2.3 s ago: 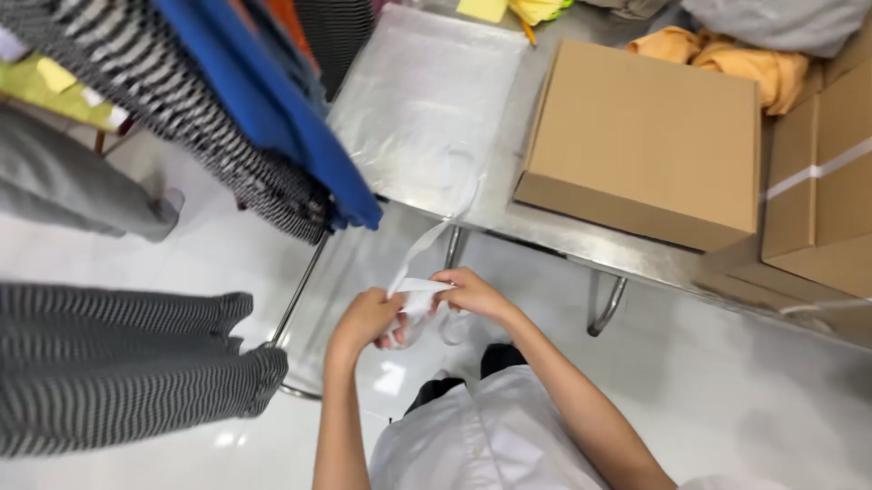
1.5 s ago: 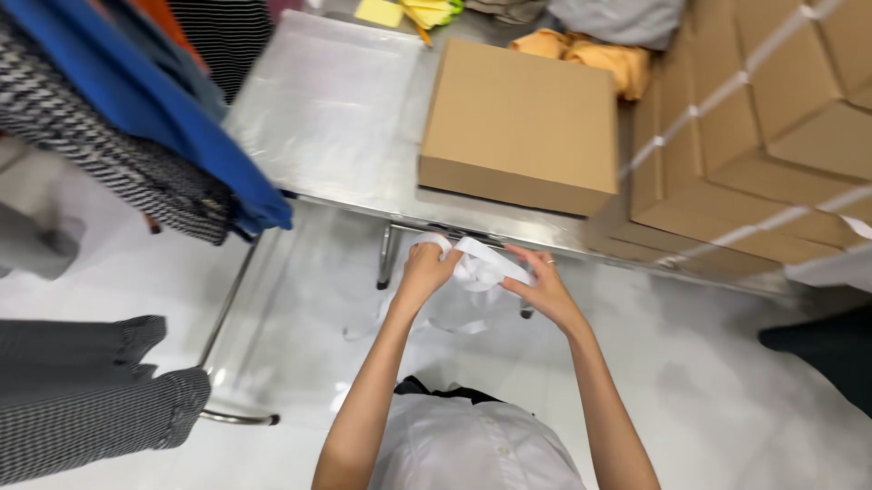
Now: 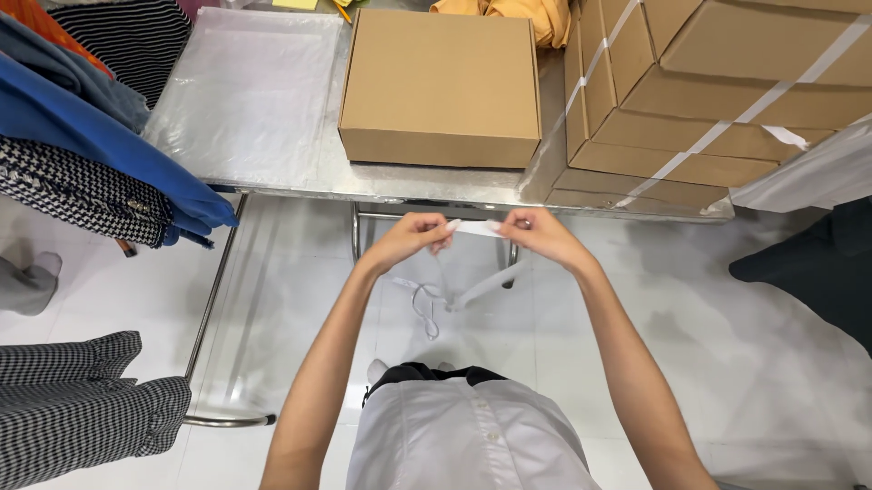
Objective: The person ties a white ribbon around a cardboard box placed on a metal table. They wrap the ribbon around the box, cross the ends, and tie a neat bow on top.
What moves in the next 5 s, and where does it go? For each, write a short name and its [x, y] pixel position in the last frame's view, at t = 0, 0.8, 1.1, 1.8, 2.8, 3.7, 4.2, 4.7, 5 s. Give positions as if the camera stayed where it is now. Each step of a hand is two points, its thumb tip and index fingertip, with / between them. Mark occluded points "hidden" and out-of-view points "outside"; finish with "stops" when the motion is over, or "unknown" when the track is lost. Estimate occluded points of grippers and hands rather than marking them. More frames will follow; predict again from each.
long white ribbon: [474, 229] [477, 240] [478, 257] [452, 247] [451, 237] [475, 235] [453, 160] [440, 81] [437, 75]
left hand: [454, 227]/[453, 241] [408, 237]/[402, 245] [412, 245]/[403, 251] [378, 244]/[376, 235] [361, 242]/[355, 220] [399, 238]/[401, 245] [332, 156]/[329, 162] [333, 69]/[333, 74] [339, 69]/[339, 76]
right hand: [494, 228]/[503, 237] [553, 249]/[560, 252] [571, 244]/[575, 252] [531, 231]/[528, 231] [533, 247]/[525, 243] [552, 237]/[550, 233] [573, 168]/[570, 164] [542, 90]/[543, 88] [536, 79]/[540, 85]

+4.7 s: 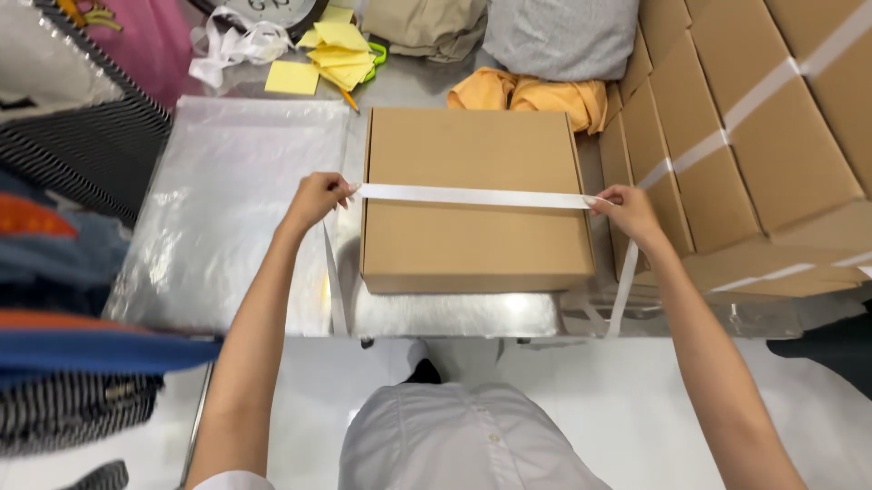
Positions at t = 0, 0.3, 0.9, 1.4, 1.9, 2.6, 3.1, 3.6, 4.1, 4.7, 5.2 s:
long white ribbon: [476, 197] [469, 185] [464, 194] [461, 195] [463, 192] [573, 171] [550, 161] [442, 158] [452, 149] stops
flat brown cardboard box: [473, 199] [473, 199] [473, 199] [473, 199] [466, 191] [471, 68] [461, 52] [459, 49] [465, 37] [460, 26] [460, 26]
left hand: [351, 191]/[352, 195] [356, 184]/[357, 191] [355, 193]/[355, 201] [359, 199]/[357, 208] [358, 204]/[356, 212] [331, 129]/[337, 137] [350, 129]/[356, 127] [431, 132]/[439, 126] [446, 127]/[451, 124] [450, 131]/[458, 134] [450, 136]/[458, 139]
right hand: [591, 203]/[592, 199] [581, 187]/[585, 191] [569, 202]/[569, 200] [564, 202]/[566, 205] [563, 208]/[560, 207] [589, 131]/[578, 137] [564, 127]/[558, 130] [495, 131]/[493, 128] [469, 118]/[470, 119] [470, 124]/[462, 131] [469, 125]/[466, 133]

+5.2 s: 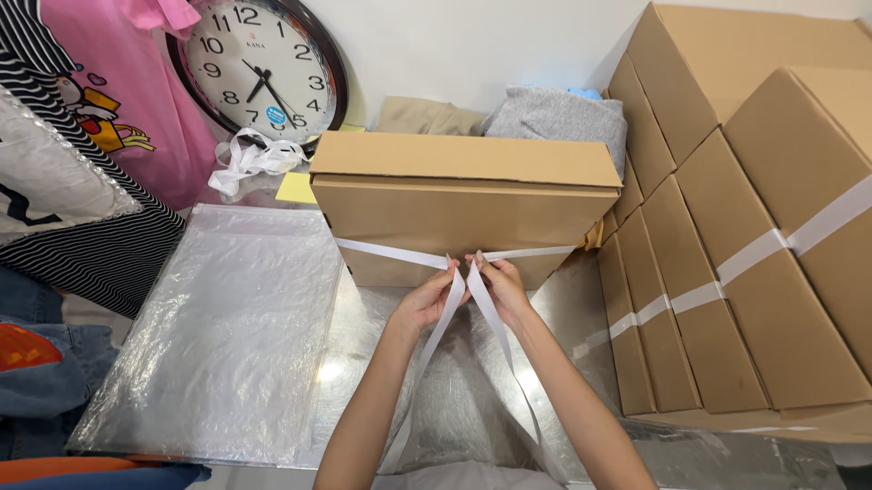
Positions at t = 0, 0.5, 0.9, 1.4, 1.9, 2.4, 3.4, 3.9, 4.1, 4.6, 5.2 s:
long white ribbon: [458, 272] [450, 282] [450, 274] [447, 269] [456, 259] [452, 254] [451, 257] [454, 255] stops
left hand: [455, 259]/[463, 260] [459, 259]/[462, 258] [454, 263]/[459, 265] [459, 248]/[465, 250] [460, 239]/[453, 253] [455, 245]/[444, 253] [446, 242]/[447, 253] [427, 251]/[442, 261] [442, 271]/[448, 252] [447, 283]/[455, 251] [446, 234]/[455, 232]
right hand: [474, 251]/[471, 255] [477, 247]/[473, 251] [474, 251]/[469, 252] [440, 275]/[454, 266] [507, 292]/[505, 291] [458, 251]/[459, 251] [455, 261]/[454, 259] [460, 256]/[459, 255] [458, 253]/[459, 254] [455, 251]/[456, 252] [463, 259]/[462, 258]

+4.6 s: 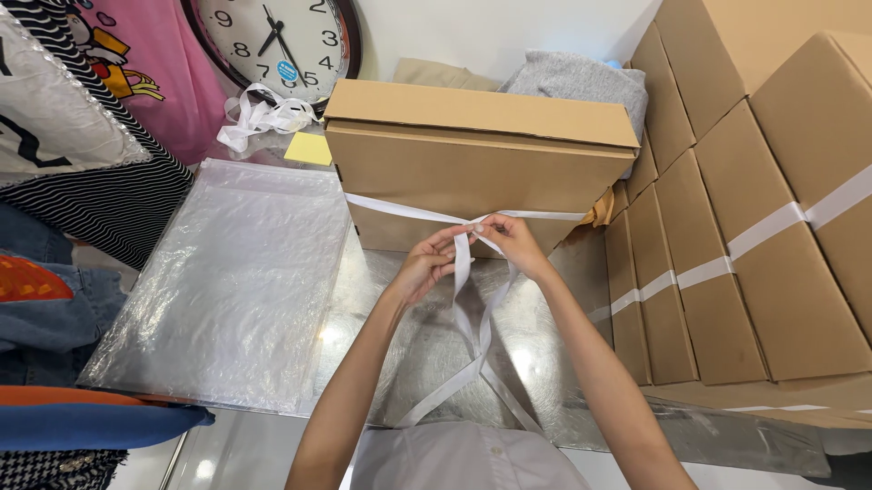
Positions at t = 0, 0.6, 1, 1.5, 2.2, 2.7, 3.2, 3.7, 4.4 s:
long white ribbon: [465, 229] [466, 225] [482, 216] stops
left hand: [456, 258]/[467, 227] [459, 208]/[468, 207] [479, 177]/[488, 182] [509, 99]/[511, 106] [489, 95]/[493, 93] [481, 103]/[479, 94] [481, 100]/[472, 99] [480, 96]/[488, 101] [503, 101]/[511, 95]
right hand: [466, 226]/[467, 228] [473, 237]/[472, 235] [460, 243]/[473, 250] [459, 247]/[475, 255] [466, 237]/[475, 248] [463, 243]/[468, 251] [466, 240]/[471, 244] [467, 247]/[469, 249] [474, 245]/[474, 246]

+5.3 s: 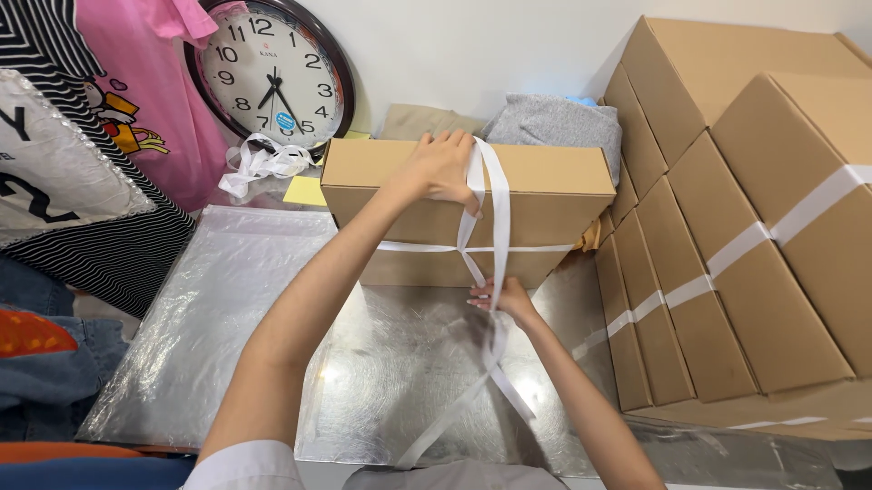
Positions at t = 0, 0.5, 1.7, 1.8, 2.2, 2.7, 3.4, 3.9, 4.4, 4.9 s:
long white ribbon: [463, 249] [465, 251] [476, 254] [479, 259] [483, 263] [482, 257] [479, 262] [481, 266] [484, 267] [491, 270]
right hand: [479, 286]/[483, 283] [506, 303]/[499, 306] [533, 314]/[535, 310] [531, 317]/[540, 317] [527, 328]/[541, 325] [523, 324]/[519, 319] [476, 284]/[481, 282] [509, 314]/[512, 311] [528, 314]/[528, 312] [534, 323]/[535, 325]

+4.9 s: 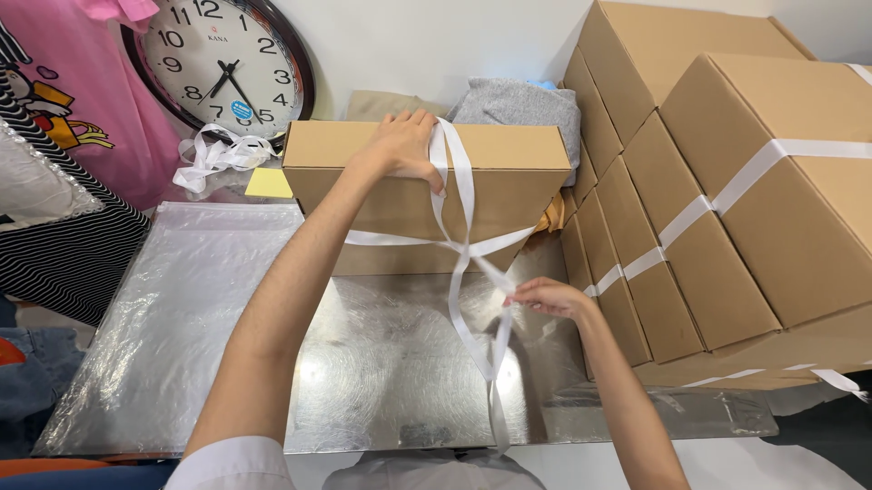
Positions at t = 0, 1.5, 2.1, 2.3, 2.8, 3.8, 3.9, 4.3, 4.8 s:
long white ribbon: [465, 249] [444, 247] [431, 243] [439, 238] [396, 249] [384, 291] [381, 292] [379, 280] [400, 270]
flat brown cardboard box: [426, 195] [429, 195] [430, 194] [428, 193] [358, 201] [349, 348] [349, 348] [352, 329] [414, 286]
left hand: [441, 199]/[436, 128] [445, 199]/[435, 130] [446, 196]/[437, 127] [444, 197]/[437, 129] [345, 232]/[332, 141] [305, 396]/[315, 348] [300, 400]/[310, 350] [302, 374]/[320, 333] [426, 364]/[439, 336]
right hand: [508, 299]/[509, 301] [395, 322]/[391, 323] [372, 340]/[373, 348] [442, 320]/[440, 319] [463, 300]/[460, 295] [417, 189]/[416, 179] [407, 183]/[408, 172] [410, 165]/[415, 155] [417, 218]/[418, 204]

